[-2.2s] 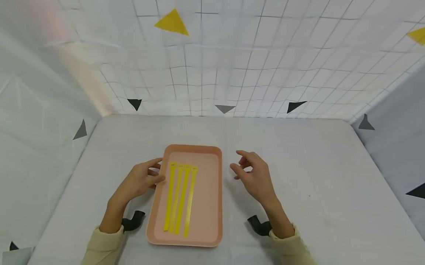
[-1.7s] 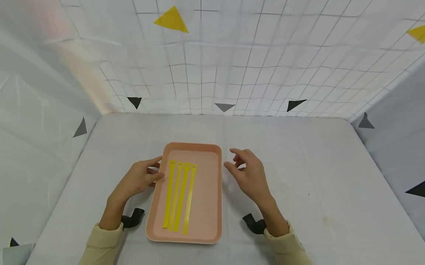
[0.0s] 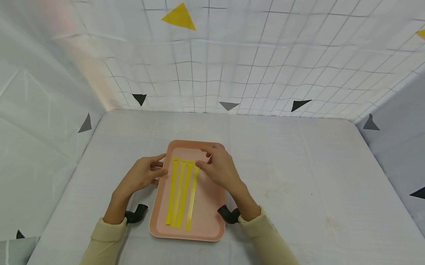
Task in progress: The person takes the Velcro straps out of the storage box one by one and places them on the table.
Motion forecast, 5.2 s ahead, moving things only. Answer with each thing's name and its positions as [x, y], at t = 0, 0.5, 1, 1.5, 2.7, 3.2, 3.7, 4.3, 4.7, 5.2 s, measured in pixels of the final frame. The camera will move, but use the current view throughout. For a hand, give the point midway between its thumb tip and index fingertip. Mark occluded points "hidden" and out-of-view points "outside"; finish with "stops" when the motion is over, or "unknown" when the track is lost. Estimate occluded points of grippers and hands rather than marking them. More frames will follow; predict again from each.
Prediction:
yellow Velcro strap: [193, 197] [193, 197] [193, 197] [193, 197] [192, 196] [192, 195] [187, 195] [193, 196] [191, 192] [194, 187]
right hand: [202, 157] [200, 161] [198, 160] [195, 161] [200, 164] [199, 166] [199, 167] [196, 163] [199, 158] [201, 155]

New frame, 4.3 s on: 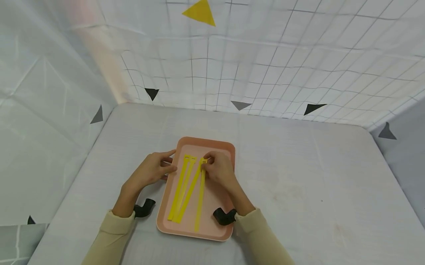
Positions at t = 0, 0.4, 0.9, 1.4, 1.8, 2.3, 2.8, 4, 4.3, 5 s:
yellow Velcro strap: [201, 195] [200, 191] [203, 186] [209, 183] [219, 183] [230, 184] [238, 187] [251, 190] [251, 190] [250, 193]
right hand: [206, 162] [209, 156] [211, 154] [217, 151] [226, 150] [234, 151] [242, 153] [256, 157] [256, 159] [256, 161]

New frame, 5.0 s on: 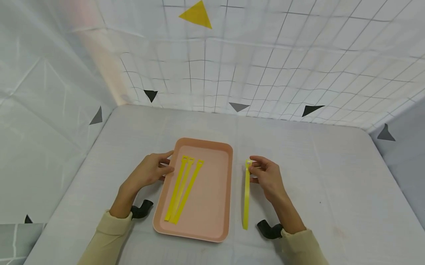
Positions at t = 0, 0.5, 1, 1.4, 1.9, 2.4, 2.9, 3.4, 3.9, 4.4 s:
right hand: [254, 162] [255, 163] [254, 166] [254, 167] [254, 169] [253, 168] [254, 166] [254, 163] [252, 155] [244, 154]

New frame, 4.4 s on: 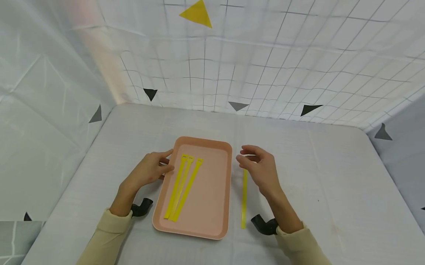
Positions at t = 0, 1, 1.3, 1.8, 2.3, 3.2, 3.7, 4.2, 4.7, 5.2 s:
right hand: [243, 153] [220, 148] [214, 149] [210, 149] [205, 150] [202, 158] [207, 165] [202, 163] stops

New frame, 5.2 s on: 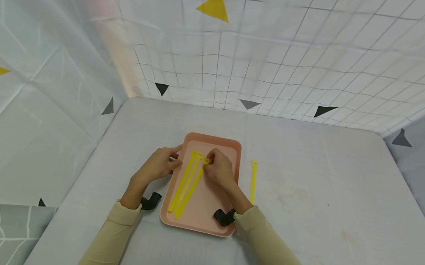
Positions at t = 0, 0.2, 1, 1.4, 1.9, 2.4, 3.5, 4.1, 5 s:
yellow Velcro strap: [192, 189] [191, 188] [194, 187] [196, 186] [197, 187] [200, 184] [213, 183] [223, 182] [243, 182]
right hand: [210, 162] [211, 162] [208, 159] [208, 157] [210, 155] [213, 153] [224, 148] [232, 146] [252, 146]

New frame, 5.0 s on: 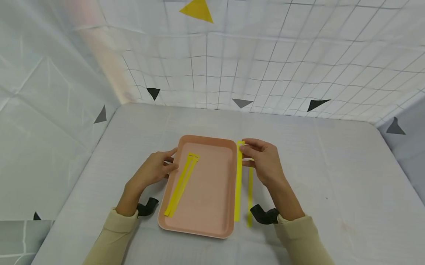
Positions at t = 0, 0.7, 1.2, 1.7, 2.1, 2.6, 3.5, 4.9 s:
yellow Velcro strap: [238, 181] [251, 183] [258, 185] [260, 187] [261, 189] [262, 192] [260, 195] [261, 195]
right hand: [245, 144] [255, 146] [262, 147] [264, 151] [266, 152] [268, 158] [266, 164] [268, 161]

